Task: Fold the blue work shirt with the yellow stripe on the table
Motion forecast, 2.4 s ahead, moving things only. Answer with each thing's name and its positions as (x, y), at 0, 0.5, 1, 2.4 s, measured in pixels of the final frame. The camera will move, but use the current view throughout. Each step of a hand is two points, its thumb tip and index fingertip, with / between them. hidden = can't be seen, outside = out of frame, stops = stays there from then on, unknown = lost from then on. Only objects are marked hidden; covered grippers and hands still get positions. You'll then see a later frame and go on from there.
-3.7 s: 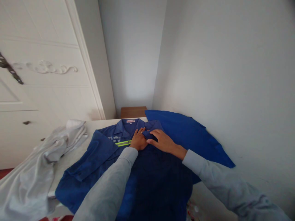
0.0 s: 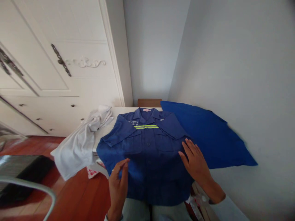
blue work shirt with yellow stripe: (147, 150) (148, 151) (149, 151) (150, 167)
right hand: (179, 153)/(180, 143) (183, 188)/(181, 184) unknown

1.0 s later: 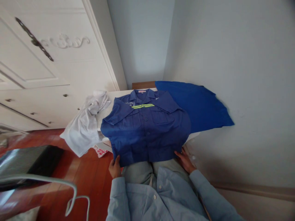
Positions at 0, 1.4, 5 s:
blue work shirt with yellow stripe: (147, 127) (148, 134) (143, 112)
left hand: (120, 155)/(119, 159) (100, 164)/(103, 160) (104, 91)/(104, 92)

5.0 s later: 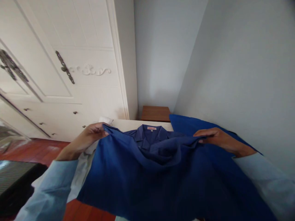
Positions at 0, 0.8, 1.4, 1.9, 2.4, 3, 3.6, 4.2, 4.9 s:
blue work shirt with yellow stripe: (154, 175) (154, 176) (153, 175) (154, 177) (153, 179) (156, 161) (151, 161) (154, 153) (156, 154)
left hand: (108, 134)/(108, 134) (143, 155)/(146, 137) (149, 155)/(151, 149) (151, 157)/(155, 152) (147, 158)/(145, 159) (150, 131)/(149, 129) (118, 133)/(114, 130) (120, 118)/(117, 116) (135, 149)/(135, 137)
right hand: (199, 142)/(195, 141) (181, 138)/(178, 131) (161, 157)/(164, 151) (165, 159)/(156, 155) (186, 167)/(183, 164) (172, 132)/(177, 132) (181, 135)/(182, 132) (184, 125)/(185, 123) (186, 132)/(188, 127)

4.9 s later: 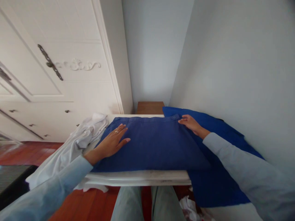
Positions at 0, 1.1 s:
blue work shirt with yellow stripe: (150, 144) (143, 144)
left hand: (129, 140)/(129, 129) (134, 152)/(134, 140)
right hand: (178, 121)/(180, 117) (171, 144)/(167, 137)

